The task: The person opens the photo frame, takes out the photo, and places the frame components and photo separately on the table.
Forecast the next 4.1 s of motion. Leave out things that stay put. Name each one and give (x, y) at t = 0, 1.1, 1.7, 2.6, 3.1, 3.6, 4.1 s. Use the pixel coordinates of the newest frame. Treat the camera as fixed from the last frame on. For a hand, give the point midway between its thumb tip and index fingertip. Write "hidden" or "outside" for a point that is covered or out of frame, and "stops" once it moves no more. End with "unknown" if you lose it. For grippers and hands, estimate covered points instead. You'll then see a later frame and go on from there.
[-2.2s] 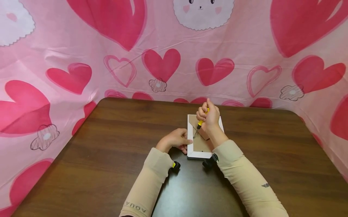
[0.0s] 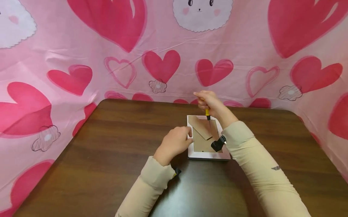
left hand: (193, 141) (204, 160) (200, 154) (196, 149) (192, 142) (203, 148) (211, 157)
right hand: (200, 96) (212, 116) (216, 117) (226, 120) (229, 121) (226, 118) (221, 119)

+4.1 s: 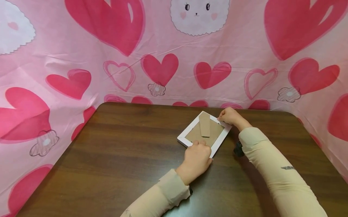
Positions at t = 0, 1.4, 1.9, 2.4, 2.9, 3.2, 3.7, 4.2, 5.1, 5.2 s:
yellow-handled screwdriver: hidden hidden hidden hidden hidden hidden hidden (261, 142) (228, 120) (226, 120)
left hand: (210, 160) (197, 152) (192, 148) (189, 146) (189, 144) (188, 143) (189, 144) (190, 134) (187, 138) (186, 140)
right hand: (220, 121) (229, 124) (232, 129) (234, 133) (235, 136) (235, 137) (235, 138) (245, 123) (244, 105) (242, 106)

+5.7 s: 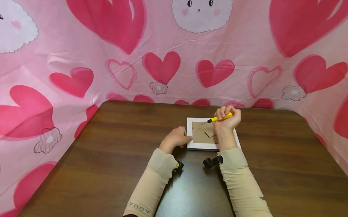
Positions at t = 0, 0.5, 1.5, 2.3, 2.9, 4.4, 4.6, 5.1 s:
yellow-handled screwdriver: (214, 119) (208, 122) (208, 122) (202, 120) (198, 119) (195, 117) stops
right hand: (231, 110) (224, 111) (223, 116) (214, 111) (207, 109) (201, 106) (200, 105) (202, 103)

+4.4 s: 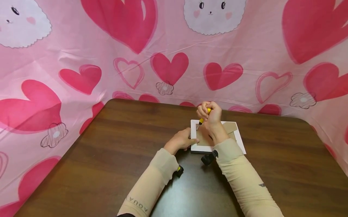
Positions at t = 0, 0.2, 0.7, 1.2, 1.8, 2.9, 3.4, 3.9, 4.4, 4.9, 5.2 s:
yellow-handled screwdriver: (202, 120) (201, 120) (202, 119) (202, 119) (199, 117) (201, 118) (201, 117) (204, 115) (227, 106) (260, 108) (272, 115)
right hand: (208, 109) (207, 107) (209, 106) (209, 108) (199, 110) (203, 107) (205, 105) (208, 102) (234, 95) (266, 94) (271, 100)

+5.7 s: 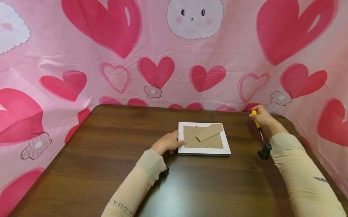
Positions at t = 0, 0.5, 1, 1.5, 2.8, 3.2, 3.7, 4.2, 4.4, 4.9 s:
yellow-handled screwdriver: (258, 124) (253, 121) (254, 122) (254, 123) (263, 131) stops
left hand: (183, 143) (182, 143) (183, 143) (182, 143) (200, 155) (199, 150) (198, 149) (196, 150) (194, 149) (190, 149)
right hand: (253, 114) (253, 122) (255, 123) (254, 121) (214, 121) (214, 123) (215, 125) (217, 129) (217, 131) (217, 134)

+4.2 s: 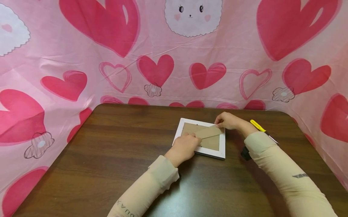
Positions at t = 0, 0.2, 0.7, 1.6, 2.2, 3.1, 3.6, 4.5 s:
white photo frame with cardboard back: (200, 136) (199, 137) (198, 138) (197, 142) (197, 140) (195, 140) (195, 141) (191, 141)
left hand: (196, 148) (194, 148) (190, 148) (180, 151) (181, 151) (177, 150) (176, 147) (172, 142)
right hand: (217, 127) (218, 129) (218, 132) (213, 131) (213, 135) (213, 138) (213, 143) (210, 147)

